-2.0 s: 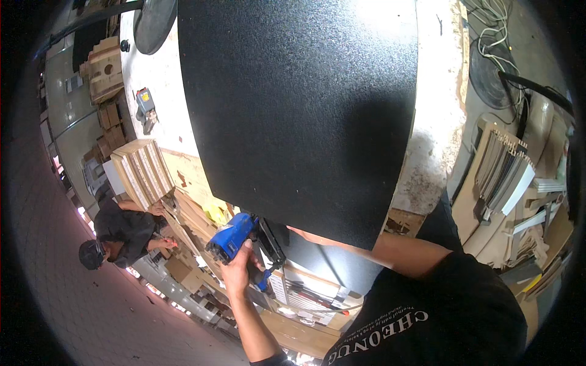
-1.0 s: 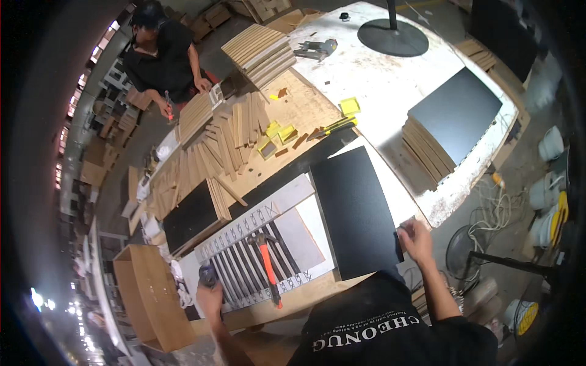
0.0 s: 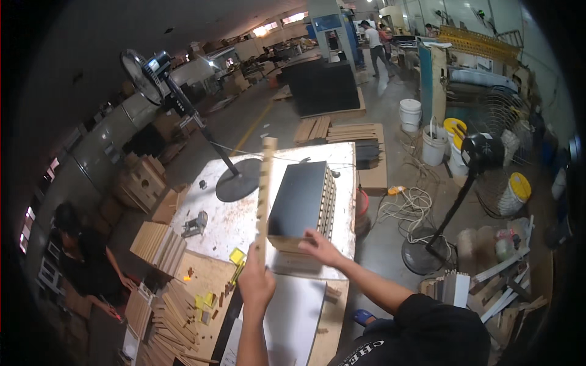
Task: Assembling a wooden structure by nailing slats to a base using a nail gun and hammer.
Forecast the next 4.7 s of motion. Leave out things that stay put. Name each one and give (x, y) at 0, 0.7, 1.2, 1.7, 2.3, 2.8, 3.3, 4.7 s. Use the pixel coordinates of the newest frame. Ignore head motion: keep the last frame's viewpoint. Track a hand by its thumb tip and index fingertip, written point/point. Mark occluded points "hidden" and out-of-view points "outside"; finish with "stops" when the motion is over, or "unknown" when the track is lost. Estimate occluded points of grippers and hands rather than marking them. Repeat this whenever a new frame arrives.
black panel with wooden slats: (265, 201) (288, 203) (301, 192) (296, 199) stops
left hand: (265, 272)/(255, 246) (260, 242)/(248, 242) (262, 233)/(263, 236) (264, 263)/(253, 261) outside outside unknown
right hand: (299, 246)/(306, 231) (312, 173)/(315, 165) (324, 164)/(323, 161) (367, 173)/(365, 169) outside/(277, 364) outside outside outside

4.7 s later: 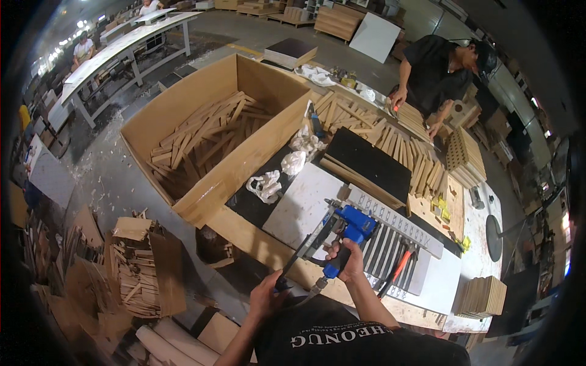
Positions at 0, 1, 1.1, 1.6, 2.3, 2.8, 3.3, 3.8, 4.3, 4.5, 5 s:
blue pneumatic nail gun: (342, 233) (455, 323) (448, 334) (447, 333) (454, 324) (454, 323) (460, 322) (491, 304) (494, 307) stops
copper-colored strip of nails: hidden hidden hidden hidden (436, 211) (439, 213) (443, 217) (464, 283) hidden hidden hidden
left hand: (290, 292)/(281, 271) (417, 253)/(421, 245) (436, 233)/(434, 230) (435, 216)/(435, 213) (437, 209)/(437, 207) (437, 219)/(434, 215) (439, 225)/(437, 223) (464, 287)/(464, 284) (470, 301)/(474, 296) stops
right hand: (345, 239)/(339, 236) (430, 331)/(426, 327) (425, 345)/(422, 339) (429, 344)/(426, 338) (434, 337)/(430, 331) (434, 335)/(430, 328) (437, 336)/(434, 327) (453, 321)/(456, 309) (455, 322)/(454, 314) (455, 322)/(455, 314) (454, 321)/(456, 309)

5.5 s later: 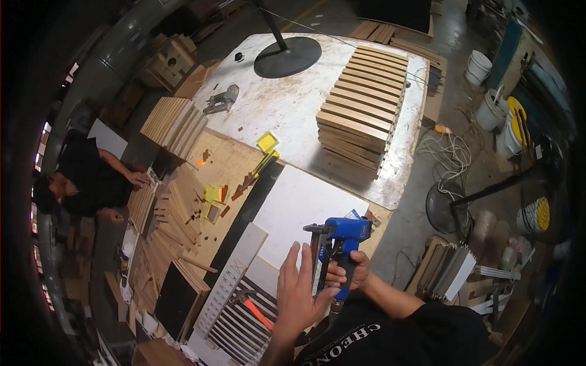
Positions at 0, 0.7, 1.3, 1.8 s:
blue pneumatic nail gun: (337, 245) (295, 287) outside (229, 365)
left hand: (338, 287)/(302, 248) (248, 362)/(264, 334) outside outside
right hand: (357, 249)/(336, 262) (310, 296)/(306, 305) outside outside/(246, 363)

